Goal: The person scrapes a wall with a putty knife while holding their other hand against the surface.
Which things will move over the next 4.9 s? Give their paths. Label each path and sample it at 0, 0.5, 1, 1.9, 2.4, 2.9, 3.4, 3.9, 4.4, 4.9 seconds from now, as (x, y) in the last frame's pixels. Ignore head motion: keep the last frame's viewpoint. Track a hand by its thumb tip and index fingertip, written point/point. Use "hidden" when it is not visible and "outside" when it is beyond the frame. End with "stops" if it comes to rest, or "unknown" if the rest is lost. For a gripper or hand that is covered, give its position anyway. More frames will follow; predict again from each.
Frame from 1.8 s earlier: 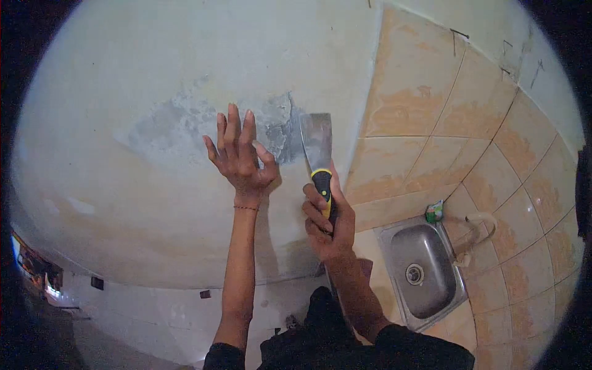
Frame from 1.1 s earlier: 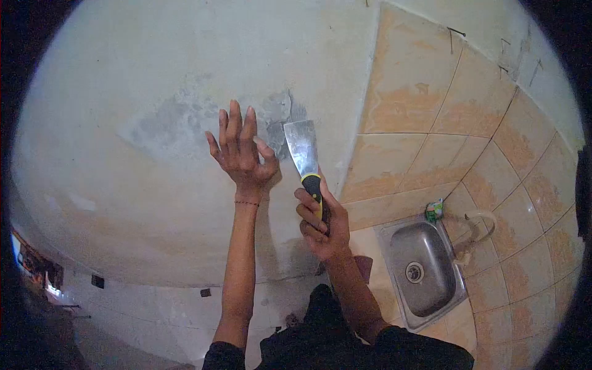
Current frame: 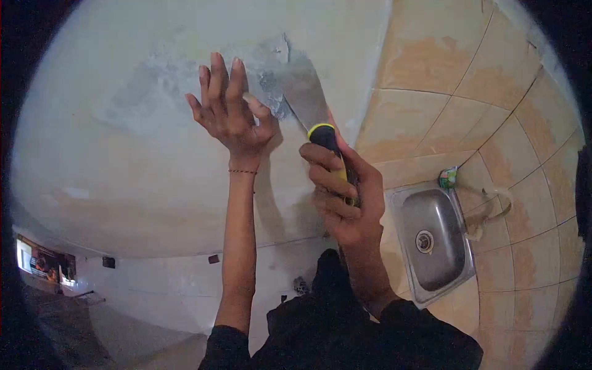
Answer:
putty knife with black and yellow handle: (319, 126) (317, 124) (315, 121) (313, 118) (316, 120) (312, 117) (331, 148) (323, 152) (333, 148) (331, 143)
right hand: (343, 138)/(340, 153) (344, 138)/(330, 136) (342, 135)/(330, 139) (340, 133)/(320, 114) (344, 131)/(319, 101) (339, 131)/(315, 100) (359, 162)/(337, 135) (320, 171)/(327, 151) (355, 159)/(335, 155) (349, 156)/(339, 132)

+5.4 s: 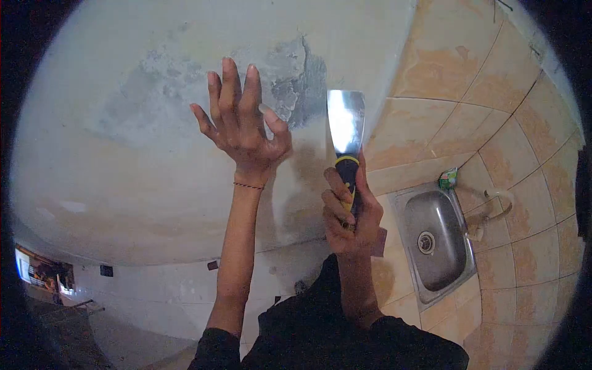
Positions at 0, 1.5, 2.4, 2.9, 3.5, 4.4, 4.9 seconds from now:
putty knife with black and yellow handle: (347, 155) (349, 154) (349, 154) (348, 147) (350, 151) (339, 162) (333, 153)
right hand: (365, 172)/(355, 142) (371, 167)/(357, 139) (368, 167)/(357, 138) (367, 161)/(357, 132) (370, 166)/(357, 138) (351, 175)/(334, 159) (353, 166)/(343, 179)

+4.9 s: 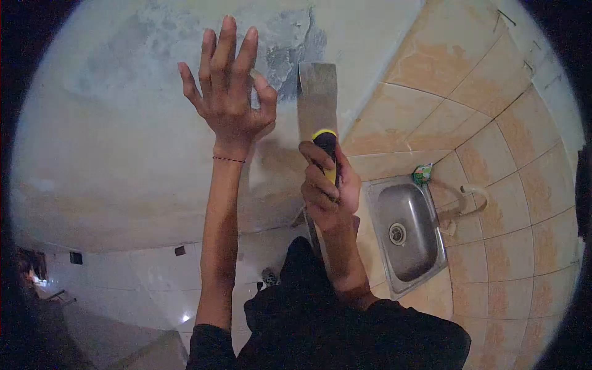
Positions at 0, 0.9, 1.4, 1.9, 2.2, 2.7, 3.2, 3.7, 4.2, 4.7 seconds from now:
putty knife with black and yellow handle: (323, 129) (323, 131) (325, 128) (328, 127) (326, 128) (328, 128) (327, 124) (330, 127) (331, 126) (328, 116)
right hand: (342, 145)/(332, 156) (344, 149)/(332, 125) (346, 144)/(335, 119) (347, 142)/(337, 133) (347, 142)/(338, 127) (346, 143)/(333, 120) (348, 138)/(335, 115) (355, 141)/(337, 117) (352, 141)/(337, 116) (349, 138)/(344, 138)

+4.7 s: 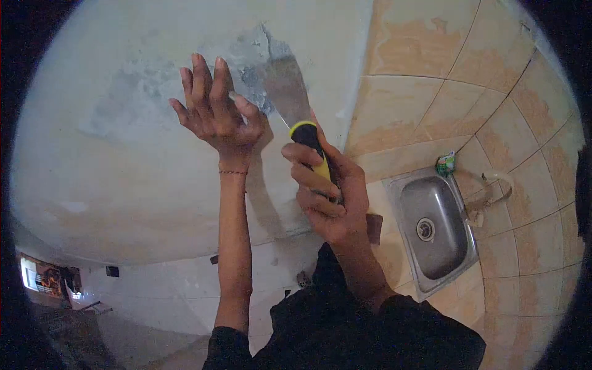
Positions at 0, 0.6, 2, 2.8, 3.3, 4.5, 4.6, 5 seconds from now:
putty knife with black and yellow handle: (301, 122) (309, 116) (345, 135) (316, 135) (318, 129) (324, 131) stops
right hand: (327, 140)/(318, 141) (341, 128)/(325, 131) (342, 150)/(330, 146) (338, 145)/(333, 112) (338, 140)/(330, 108) (348, 138)/(331, 112) stops

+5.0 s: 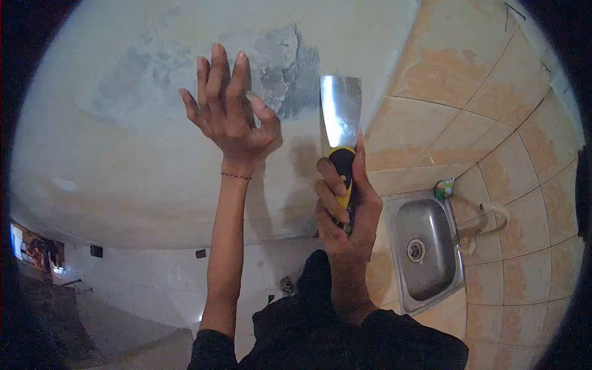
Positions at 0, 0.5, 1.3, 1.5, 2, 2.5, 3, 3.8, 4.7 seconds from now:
putty knife with black and yellow handle: (342, 147) (343, 148) (360, 148) (349, 148) (335, 135) (334, 168) (315, 153) (324, 154) (324, 152)
right hand: (366, 156)/(353, 126) (368, 157)/(353, 127) (383, 163)/(366, 125) (350, 162)/(355, 124) (333, 155)/(336, 116) (331, 187)/(340, 143) (336, 166)/(324, 170) (346, 167)/(335, 160) (346, 166)/(339, 171)

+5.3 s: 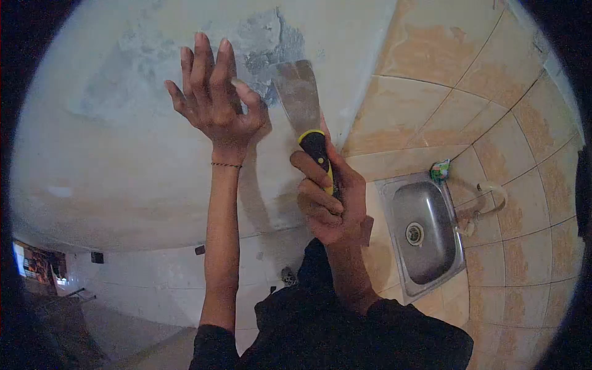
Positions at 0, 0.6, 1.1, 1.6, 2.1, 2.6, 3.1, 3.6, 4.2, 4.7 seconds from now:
putty knife with black and yellow handle: (310, 130) (311, 132) (309, 134) (309, 123) (309, 125) (310, 124) (326, 109) (328, 143) (344, 141) (332, 120)
right hand: (333, 144)/(324, 148) (336, 143)/(327, 149) (335, 144)/(323, 158) (332, 138)/(324, 152) (335, 139)/(325, 152) (335, 136)/(325, 153) (327, 128)/(329, 81) (326, 180)/(319, 133) (365, 159)/(343, 133) (350, 137)/(335, 136)

